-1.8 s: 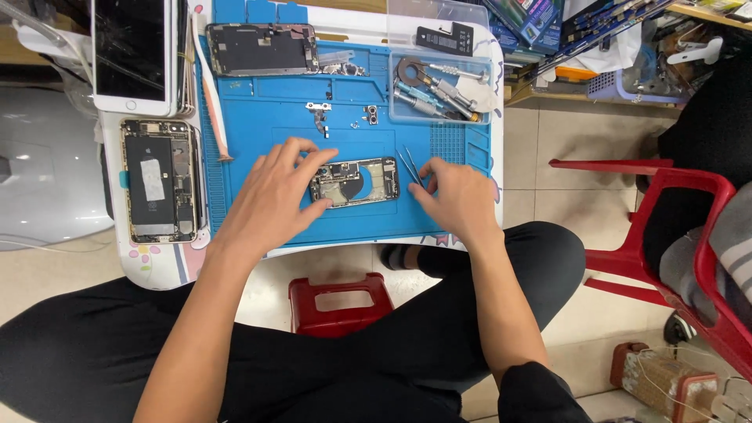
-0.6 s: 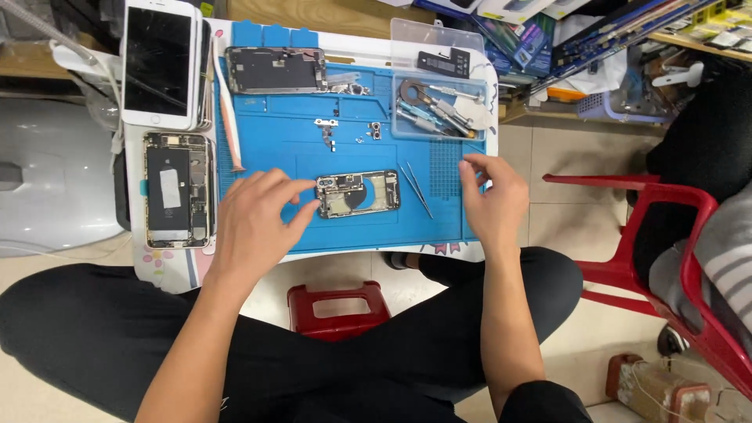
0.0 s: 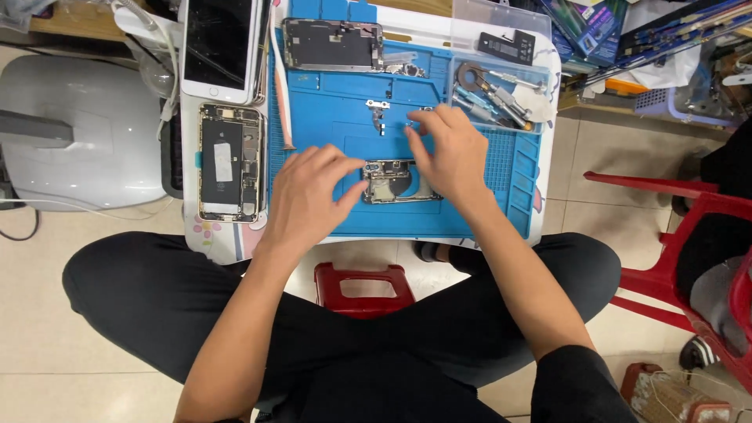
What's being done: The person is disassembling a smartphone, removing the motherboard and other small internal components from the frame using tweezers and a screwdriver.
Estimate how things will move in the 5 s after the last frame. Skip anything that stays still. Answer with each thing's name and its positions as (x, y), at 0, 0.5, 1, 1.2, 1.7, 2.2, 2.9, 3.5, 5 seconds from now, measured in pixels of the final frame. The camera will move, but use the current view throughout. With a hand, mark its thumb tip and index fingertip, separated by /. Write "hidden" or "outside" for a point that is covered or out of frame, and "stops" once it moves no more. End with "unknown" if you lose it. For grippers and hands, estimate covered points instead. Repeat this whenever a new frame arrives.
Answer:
front camera module with flex cables: (377, 112) (377, 110) (372, 118) (368, 130) (357, 175) (354, 181) (355, 184) (352, 169) (350, 201)
left hand: (361, 182)/(364, 169) (363, 185)/(366, 169) (366, 176)/(368, 157) (359, 158)/(348, 137) (355, 185)/(363, 190) (355, 189)/(360, 208) (349, 191)/(352, 207) (308, 188)/(286, 162) (260, 195)/(210, 146)
right hand: (408, 127)/(410, 120) (376, 124)/(387, 119) (383, 121)/(380, 121) (375, 141)/(375, 139) (356, 190)/(356, 188) (366, 189)/(364, 174) (361, 190)/(365, 181) (360, 175)/(358, 168) (362, 207)/(362, 203)

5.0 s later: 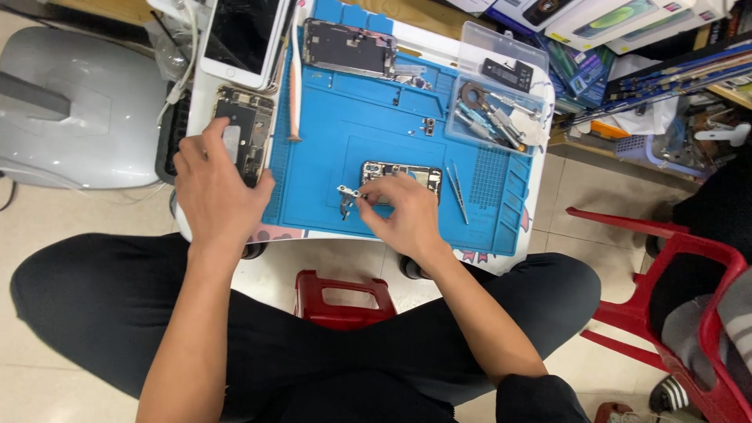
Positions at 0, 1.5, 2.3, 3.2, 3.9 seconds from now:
front camera module with flex cables: (348, 195) (334, 196) (335, 195) (338, 197) (348, 62)
phone display assembly: (349, 49) (349, 49) (349, 49) (371, 27) (349, 14)
left hand: (260, 178)/(220, 120) (272, 174)/(230, 114) (263, 146)/(212, 105) (361, 60)/(350, 31) (327, 50)/(315, 21)
right hand: (360, 199)/(361, 195) (347, 197)/(349, 194) (345, 195)/(348, 191) (348, 197)/(350, 193) (358, 60)/(359, 52)

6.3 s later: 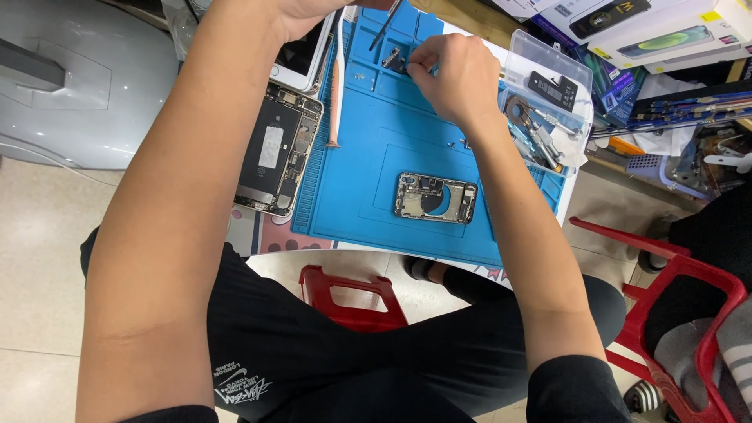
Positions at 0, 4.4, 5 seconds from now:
phone display assembly: hidden (429, 21) (417, 60)
right hand: (419, 64)/(414, 65) (478, 64)/(469, 58) (539, 164)/(537, 162)

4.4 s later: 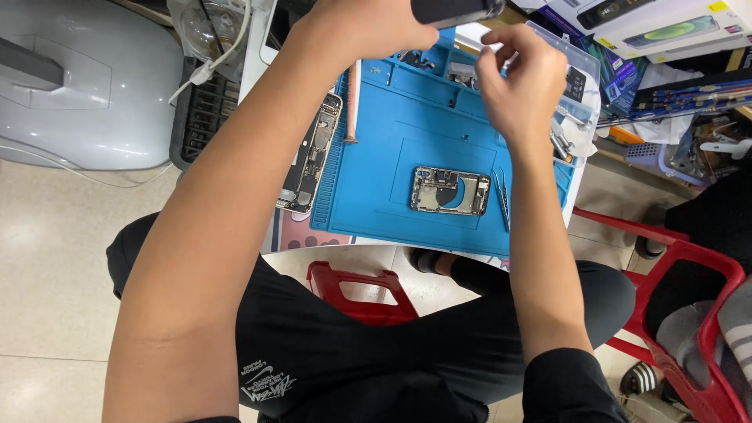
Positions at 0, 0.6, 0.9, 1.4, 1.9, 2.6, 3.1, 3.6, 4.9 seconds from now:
phone display assembly: (444, 11) (435, 51) (435, 48) (434, 47) (433, 48) (435, 125) (394, 186) stops
left hand: (428, 44)/(411, 26) (407, 73)/(449, 16) (401, 72)/(444, 16) (405, 71)/(437, 16) (405, 72)/(435, 16) (397, 152)/(434, 94) (357, 190)/(400, 149) (354, 181)/(391, 157) (399, 142)/(386, 113)
right hand: (492, 54)/(483, 47) (552, 152)/(549, 151) (551, 151)/(550, 150) (554, 150)/(553, 149) (550, 152)/(552, 148) (555, 150)/(554, 147) (494, 143)/(489, 142) (434, 65)/(435, 68) outside

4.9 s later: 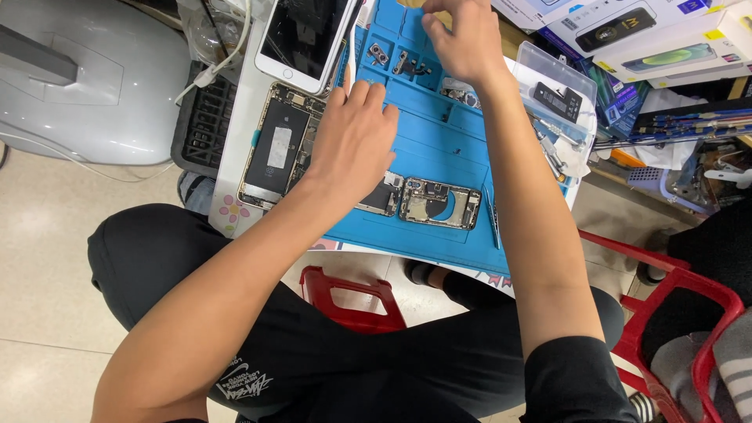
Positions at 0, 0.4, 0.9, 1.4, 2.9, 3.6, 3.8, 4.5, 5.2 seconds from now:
blue compartment lid: (416, 24) (409, 56) stops
blue compartment lid: (389, 15) (389, 15) (389, 15) (389, 15) (391, 14) (379, 45) stops
left hand: (392, 151)/(380, 122) (393, 150)/(378, 115) (390, 151)/(378, 117) (389, 157)/(377, 137) (421, 137)/(405, 91) (421, 125)/(394, 63) stops
right hand: (433, 15)/(429, 10) (416, 72)/(414, 65) (402, 79)/(403, 65) (397, 80)/(404, 72) outside (415, 63)/(396, 33) (433, 68)/(420, 38) (446, 63)/(438, 59) (434, 62)/(433, 75)

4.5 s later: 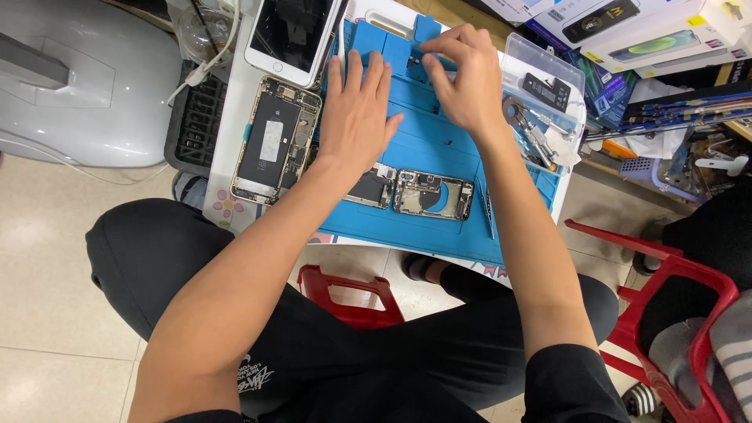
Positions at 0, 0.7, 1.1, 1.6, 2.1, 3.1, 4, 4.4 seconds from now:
left hand: (404, 114)/(384, 59) (406, 115)/(384, 59) (405, 115)/(394, 60) (393, 109)/(396, 55) (397, 97)/(396, 38) (393, 94)/(392, 46) (396, 104)/(395, 58) (396, 105)/(395, 59)
right hand: (430, 55)/(422, 51) (419, 54)/(419, 68) (424, 63)/(425, 77) (416, 58)/(426, 76) (420, 62)/(421, 64) (411, 61)/(415, 61) (406, 61)/(403, 57) (448, 20)/(438, 15)

